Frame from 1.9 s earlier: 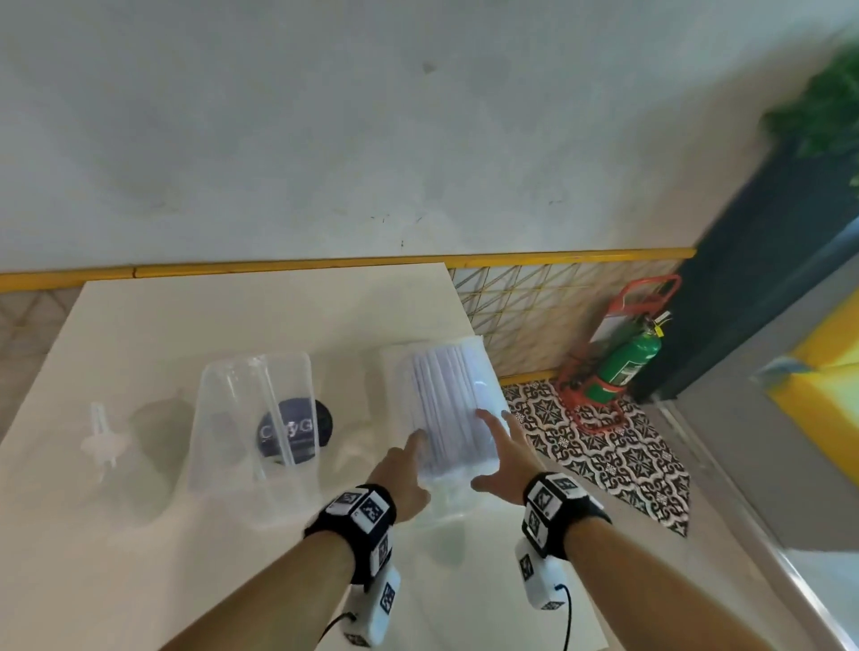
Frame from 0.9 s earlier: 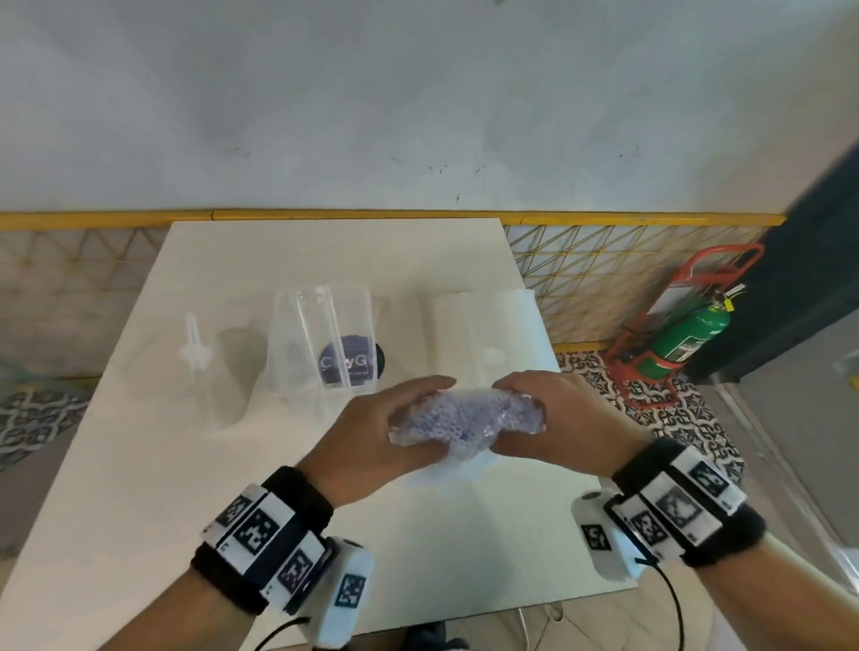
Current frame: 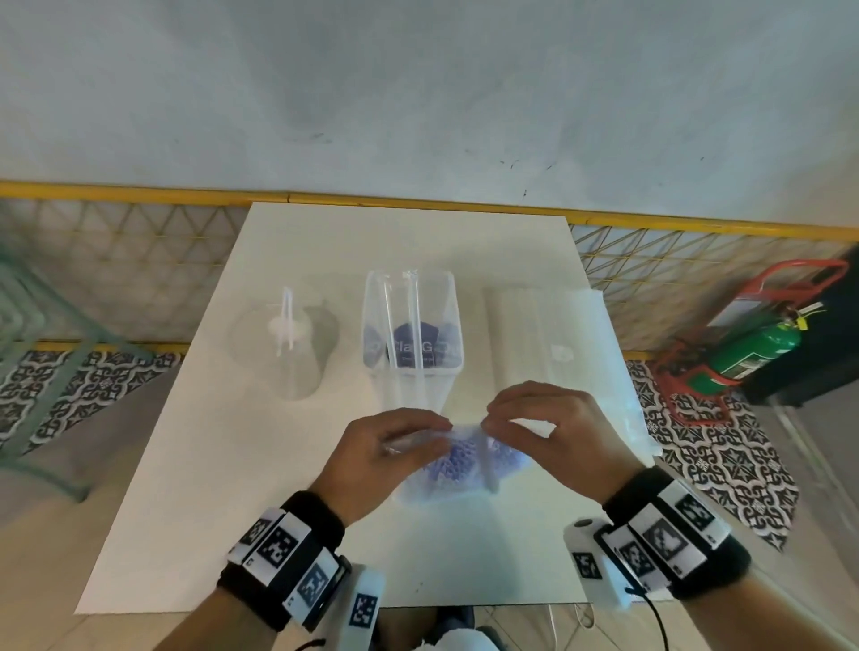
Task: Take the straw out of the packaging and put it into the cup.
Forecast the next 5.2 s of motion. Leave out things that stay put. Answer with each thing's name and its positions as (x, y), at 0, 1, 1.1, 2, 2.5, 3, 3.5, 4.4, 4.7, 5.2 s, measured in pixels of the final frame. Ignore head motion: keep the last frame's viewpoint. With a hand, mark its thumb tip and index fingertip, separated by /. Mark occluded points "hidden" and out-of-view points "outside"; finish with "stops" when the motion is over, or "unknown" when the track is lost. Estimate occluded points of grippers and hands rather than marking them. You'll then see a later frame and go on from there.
plastic pack of white straws: (462, 463) (463, 473) (463, 482) (458, 504) (465, 489) (463, 476) (384, 463) (265, 448) (248, 443) (233, 434)
bunch of white straws: hidden hidden hidden hidden hidden hidden hidden (301, 408) (285, 402) (279, 358)
left hand: (445, 446)/(449, 426) (414, 444)/(442, 466) (427, 438)/(458, 428) (457, 548)/(454, 441) (463, 525)/(457, 457) (477, 536)/(452, 456) (394, 506)/(371, 453) (278, 488)/(258, 444) (262, 481)/(245, 439) (245, 476)/(223, 433)
right hand: (493, 424)/(488, 423) (520, 432)/(472, 445) (513, 431)/(464, 424) (473, 539)/(460, 438) (471, 520)/(464, 457) (467, 519)/(462, 484) (432, 503)/(429, 429) (289, 421)/(283, 403) (246, 417)/(254, 402) (240, 373)/(248, 384)

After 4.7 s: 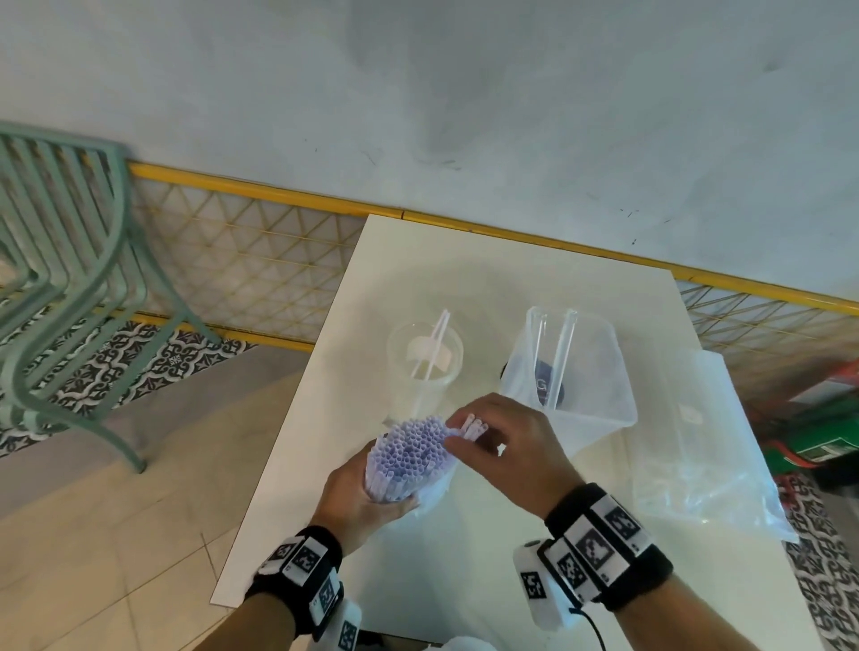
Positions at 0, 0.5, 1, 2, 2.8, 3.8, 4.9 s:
plastic pack of white straws: (411, 462) (399, 450) (383, 447) (393, 449) (400, 449) (392, 450) (386, 450)
bunch of white straws: (470, 430) (473, 386) (456, 299) (424, 339) (424, 339) hidden hidden
bunch of white straws: hidden hidden hidden hidden (449, 400) (427, 340) hidden
left hand: (422, 503)/(403, 456) (405, 494)/(387, 447) (389, 486)/(372, 444) (402, 487)/(381, 443) (410, 491)/(392, 453) (402, 485)/(376, 439) (394, 486)/(371, 438)
right hand: (447, 442)/(453, 427) (444, 396)/(457, 410) (442, 266)/(458, 272) (438, 440)/(425, 414) (427, 430)/(431, 395) (427, 317)/(455, 280) (402, 383)/(413, 293)

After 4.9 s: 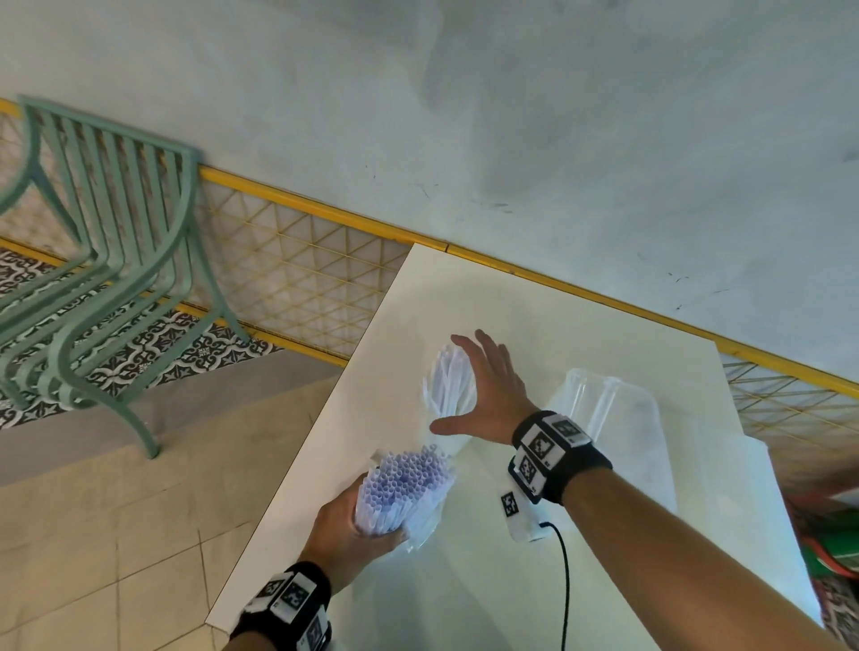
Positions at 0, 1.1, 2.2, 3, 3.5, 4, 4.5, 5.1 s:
bunch of white straws: hidden hidden (459, 448) (455, 442) (460, 430) (506, 358) (479, 372) (462, 376)
right hand: (432, 428)/(455, 337) (456, 357)/(458, 342) (445, 460)/(443, 436) (427, 454)/(451, 445) (427, 436)/(444, 432) (488, 343)/(490, 345) (465, 356)/(477, 339) (465, 456)/(429, 415)

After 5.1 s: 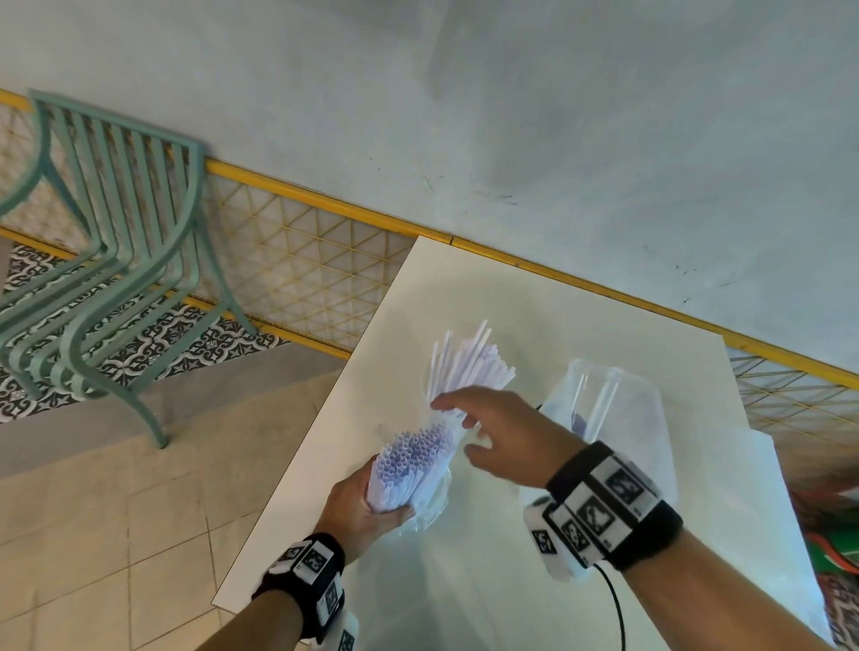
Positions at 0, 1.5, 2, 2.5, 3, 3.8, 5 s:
bunch of white straws: hidden (448, 418) (480, 359) (478, 340) hidden hidden hidden
left hand: (415, 511)/(403, 467) (416, 511)/(403, 469) (413, 512)/(401, 475) (413, 511)/(400, 473) (412, 509)/(399, 469) (411, 510)/(396, 469) (433, 536)/(401, 447)
right hand: (466, 444)/(431, 403) (425, 424)/(436, 414) (474, 326)/(486, 337) (475, 310)/(484, 312) (439, 374)/(482, 314) (459, 335)/(458, 321) (436, 484)/(434, 452)

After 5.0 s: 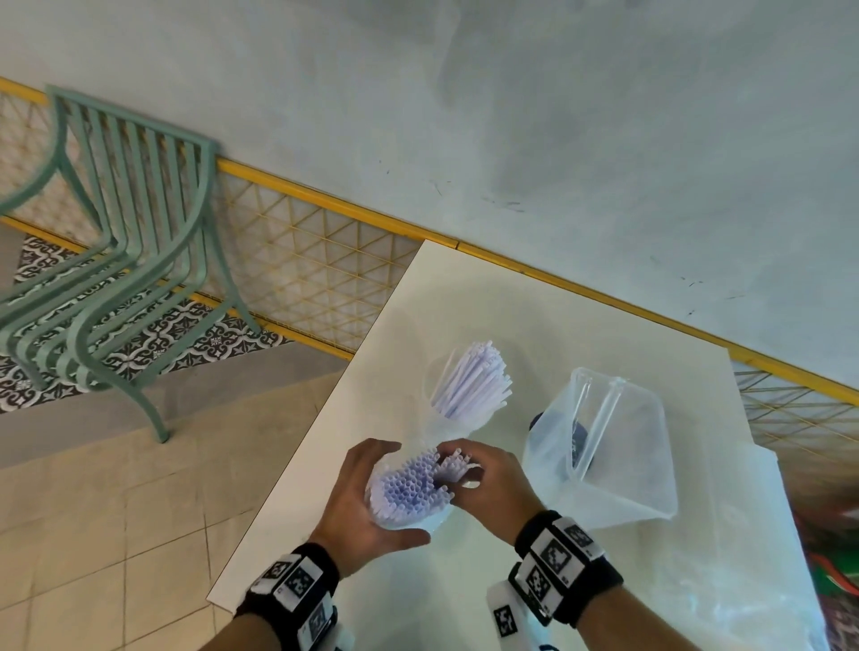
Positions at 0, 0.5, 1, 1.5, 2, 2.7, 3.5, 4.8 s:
bunch of white straws: (455, 468) (450, 475) (456, 453) (464, 429) (472, 404) (483, 359) hidden hidden
left hand: (429, 540)/(400, 449) (437, 530)/(422, 462) (417, 506)/(410, 479) (413, 503)/(404, 475) (414, 501)/(403, 474) (417, 494)/(404, 466) (414, 492)/(403, 465) (410, 499)/(401, 470)
right hand: (434, 487)/(433, 455) (432, 474)/(424, 461) (442, 459)/(441, 447) (442, 431)/(453, 425) (458, 394)/(473, 398) (478, 334)/(487, 331) (430, 376)/(438, 328) (436, 474)/(438, 437)

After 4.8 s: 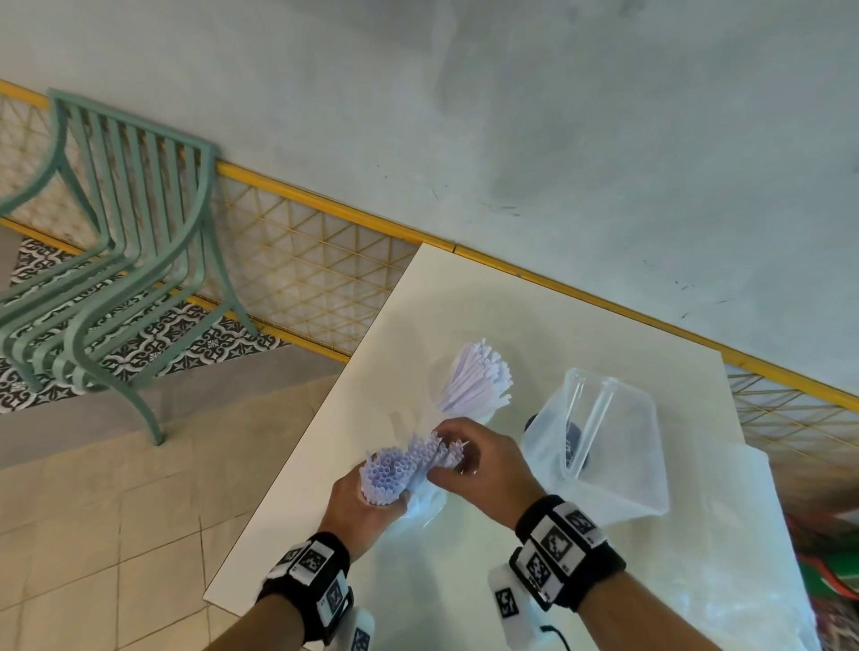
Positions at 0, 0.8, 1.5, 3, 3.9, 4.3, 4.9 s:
bunch of white straws: (451, 454) (448, 454) (455, 439) (506, 320) hidden hidden hidden
right hand: (432, 472)/(435, 436) (434, 467)/(430, 452) (441, 444)/(447, 442) (511, 286)/(512, 288) (462, 362)/(454, 328) (441, 468)/(435, 417) (418, 469)/(428, 455)

